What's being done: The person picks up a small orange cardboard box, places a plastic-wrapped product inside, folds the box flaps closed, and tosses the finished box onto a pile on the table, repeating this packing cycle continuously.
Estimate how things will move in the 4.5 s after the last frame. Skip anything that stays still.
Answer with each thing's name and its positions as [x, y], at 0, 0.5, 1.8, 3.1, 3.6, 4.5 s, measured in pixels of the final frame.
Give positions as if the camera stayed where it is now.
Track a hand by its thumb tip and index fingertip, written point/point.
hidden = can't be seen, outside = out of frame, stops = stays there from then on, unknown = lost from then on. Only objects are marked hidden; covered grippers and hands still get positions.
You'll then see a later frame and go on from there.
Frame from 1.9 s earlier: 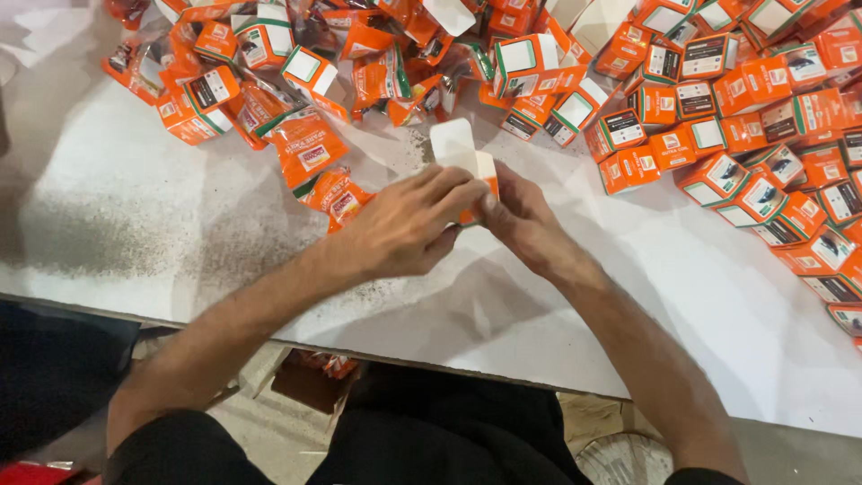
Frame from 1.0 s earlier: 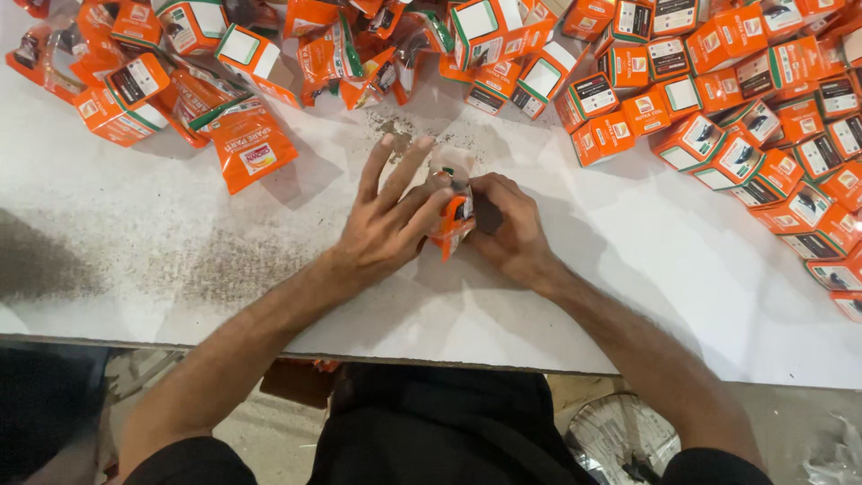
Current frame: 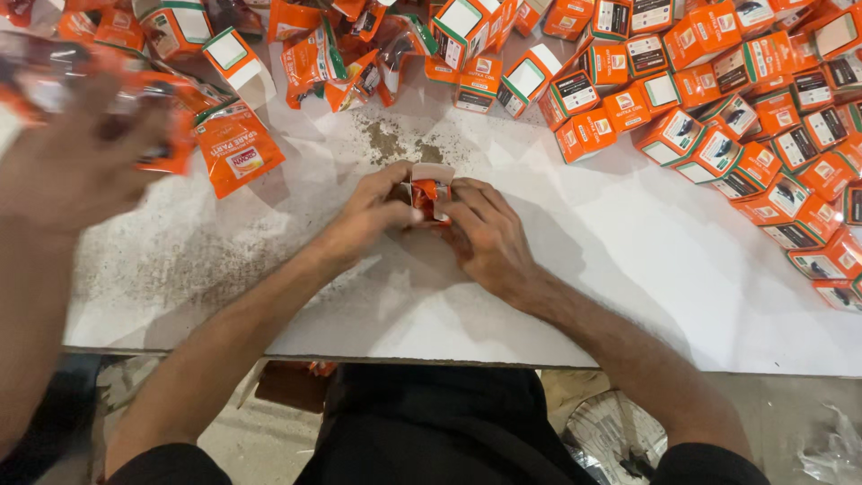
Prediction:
small orange cardboard box: [430, 195] [432, 205] [640, 24] stops
small orange cardboard box: hidden hidden hidden [420, 179] [416, 184] [422, 200]
orange plastic-wrapped part: hidden [366, 103] [366, 103] [425, 205] [409, 191] hidden
right hand: [449, 236]/[441, 206] [443, 233]/[464, 184] [531, 144]/[549, 101] [436, 225]/[434, 177] [441, 228]/[429, 175] [441, 229]/[448, 192]

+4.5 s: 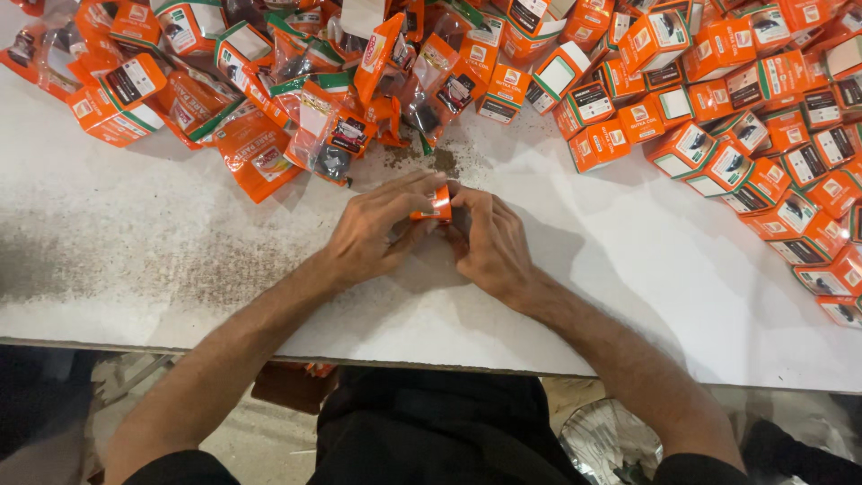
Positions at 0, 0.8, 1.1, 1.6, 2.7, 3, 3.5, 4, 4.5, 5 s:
small orange cardboard box: hidden [458, 30] [458, 178] [450, 194] [438, 193] [440, 198] [446, 207] [440, 205] [787, 64] hidden
orange plastic-wrapped part: hidden hidden [395, 62] [423, 88] [433, 201] [436, 207] hidden hidden hidden hidden
small orange cardboard box: hidden hidden hidden hidden hidden hidden [531, 43] [531, 43] [538, 21] [560, 138]
left hand: [426, 226]/[429, 204] [460, 78]/[471, 64] [383, 102]/[424, 26] [418, 106]/[418, 74] [432, 189]/[425, 179] [423, 198]/[434, 190] [435, 233]/[442, 204] [434, 236]/[432, 221] [559, 103]/[561, 54] [451, 162]/[468, 120]
right hand: [448, 234]/[458, 198] [498, 183]/[556, 111] [458, 210]/[469, 157] [446, 226]/[458, 183] [450, 234]/[448, 187] [453, 236]/[444, 198] [456, 236]/[470, 199] [461, 234]/[457, 220] [584, 137]/[563, 134] [543, 164]/[552, 124]

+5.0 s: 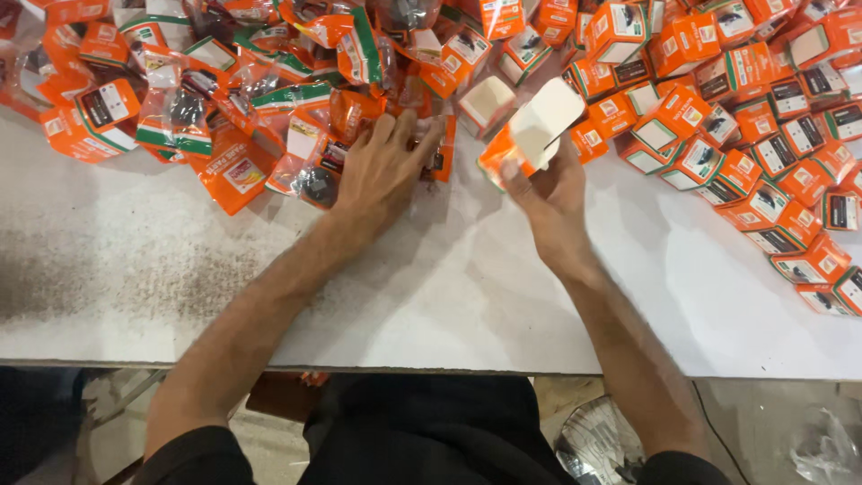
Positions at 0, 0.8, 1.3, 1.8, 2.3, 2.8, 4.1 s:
small orange cardboard box: [528, 137] [419, 202] [416, 191] [413, 196] [419, 205] [416, 201] hidden
orange plastic-wrapped part: [431, 148] [416, 217] [418, 206] [410, 215] hidden hidden hidden
small orange cardboard box: [485, 105] [485, 105] [485, 105] [485, 105] [485, 105] [485, 105] [505, 214]
orange plastic-wrapped part: hidden hidden hidden [559, 253] [559, 253] [559, 253] [468, 215]
left hand: [429, 166]/[442, 123] [415, 235]/[422, 204] [425, 190]/[418, 171] [415, 198]/[417, 187] [411, 229]/[418, 201] [392, 238]/[421, 212] [467, 236]/[464, 219]
right hand: [515, 164]/[523, 124] [433, 235]/[430, 183] [429, 230]/[444, 177] [433, 229]/[428, 192] [429, 229]/[451, 197] [435, 232]/[427, 210] [501, 233]/[515, 198]

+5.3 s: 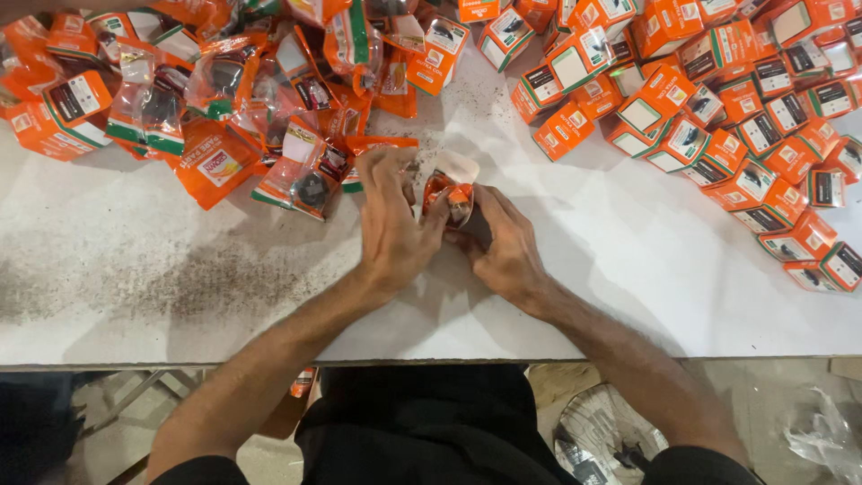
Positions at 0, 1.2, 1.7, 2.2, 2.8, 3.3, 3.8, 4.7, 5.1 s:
small orange cardboard box: [451, 191] [453, 204] [449, 205] [550, 87] hidden hidden hidden hidden hidden
small orange cardboard box: hidden outside outside outside outside [550, 172] [375, 376] stops
small orange cardboard box: [438, 54] [438, 54] [438, 54] [438, 54] [438, 54] [438, 54] [438, 54] [438, 54] [455, 9]
orange plastic-wrapped part: [374, 155] [374, 155] [374, 155] [374, 155] [374, 155] [374, 155] [388, 158] [397, 206] [380, 198]
small orange cardboard box: [563, 131] [563, 131] [563, 131] [562, 130] [606, 86] [612, 76] stops
left hand: [441, 196]/[417, 158] [442, 223]/[451, 190] [441, 236]/[443, 220] [513, 183]/[496, 90] [579, 107]/[587, 8] [553, 148]/[555, 62] [398, 187]/[386, 131] [386, 233]/[397, 198] [382, 231]/[384, 201]
right hand: [455, 237]/[464, 183] [462, 234]/[471, 199] [459, 239]/[468, 192] [539, 166]/[605, 91] [605, 118]/[715, 61] [574, 159]/[557, 104] [448, 242]/[447, 184] [441, 98]/[425, 23] [470, 39]/[457, 4]

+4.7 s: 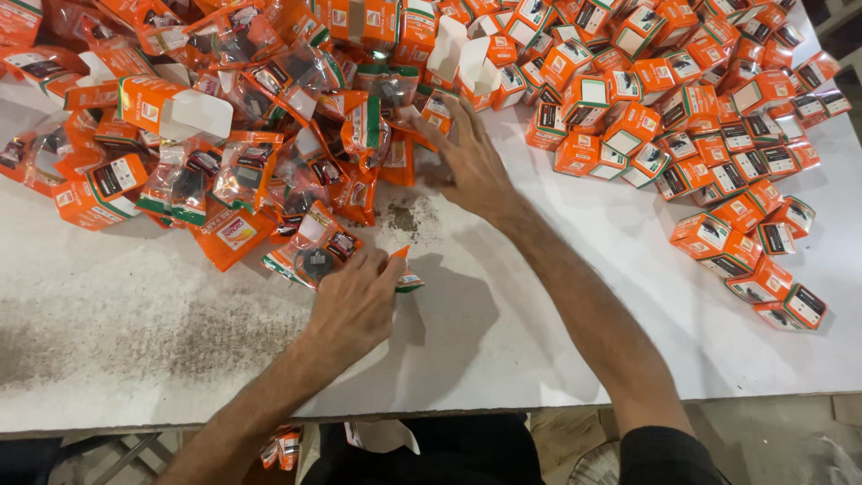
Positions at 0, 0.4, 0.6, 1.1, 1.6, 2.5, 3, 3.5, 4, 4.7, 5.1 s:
small orange cardboard box: [381, 435] [381, 435] [381, 435] [381, 435] [381, 435] [381, 435] [381, 435] [381, 435] [390, 447] [384, 295] [403, 253]
small orange cardboard box: [434, 119] [443, 108] [434, 219] [414, 236] [408, 246] [406, 243] [412, 251] [410, 249] [522, 143] stops
orange plastic-wrapped part: [396, 269] [380, 263] [385, 292] [413, 258] [411, 254] [411, 253] hidden hidden hidden hidden hidden
left hand: [386, 295]/[396, 262] [382, 294]/[384, 265] [398, 300]/[391, 285] [409, 287]/[406, 272] [409, 270]/[410, 249] [402, 240]/[408, 234] [408, 278]/[416, 247] [400, 295]/[411, 267] [400, 466]/[384, 428] [409, 341]/[394, 325] [342, 272]/[329, 232]
right hand: [433, 173]/[417, 116] [455, 126]/[444, 100] [450, 202]/[434, 189] [430, 265]/[413, 250] [425, 292]/[420, 225] [434, 277]/[417, 242] [432, 278]/[442, 241] [437, 274]/[428, 254] [433, 269]/[447, 225] [404, 365]/[413, 266] [422, 284]/[425, 227]

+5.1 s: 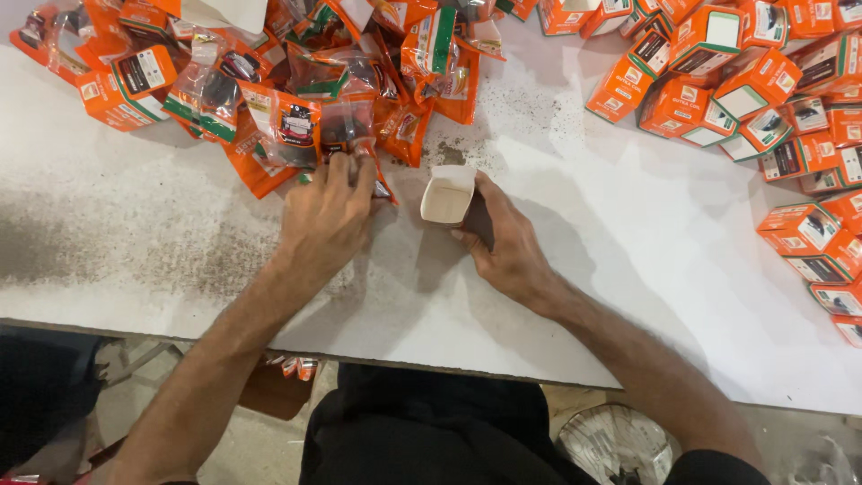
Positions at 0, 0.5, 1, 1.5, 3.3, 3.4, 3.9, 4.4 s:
small orange cardboard box: [447, 198] [459, 207] [448, 194] [445, 183] [585, 108] stops
orange plastic-wrapped part: [353, 178] [467, 211] [451, 203] [445, 192] hidden hidden hidden hidden
small orange cardboard box: [215, 12] [215, 12] [215, 12] [215, 12] hidden [364, 84] [460, 188] [458, 187]
left hand: [378, 208]/[368, 163] [448, 225]/[457, 196] [448, 198]/[426, 159] [434, 203]/[449, 175] outside/[240, 7] [358, 85]/[355, 62] [396, 130]/[416, 92] [386, 151]/[417, 108]
right hand: [460, 233]/[474, 171] [474, 241]/[472, 183] [465, 233]/[470, 178] [454, 241]/[454, 184] [463, 205]/[502, 146] [444, 232]/[478, 156] [456, 217]/[470, 168] [457, 214]/[468, 171]

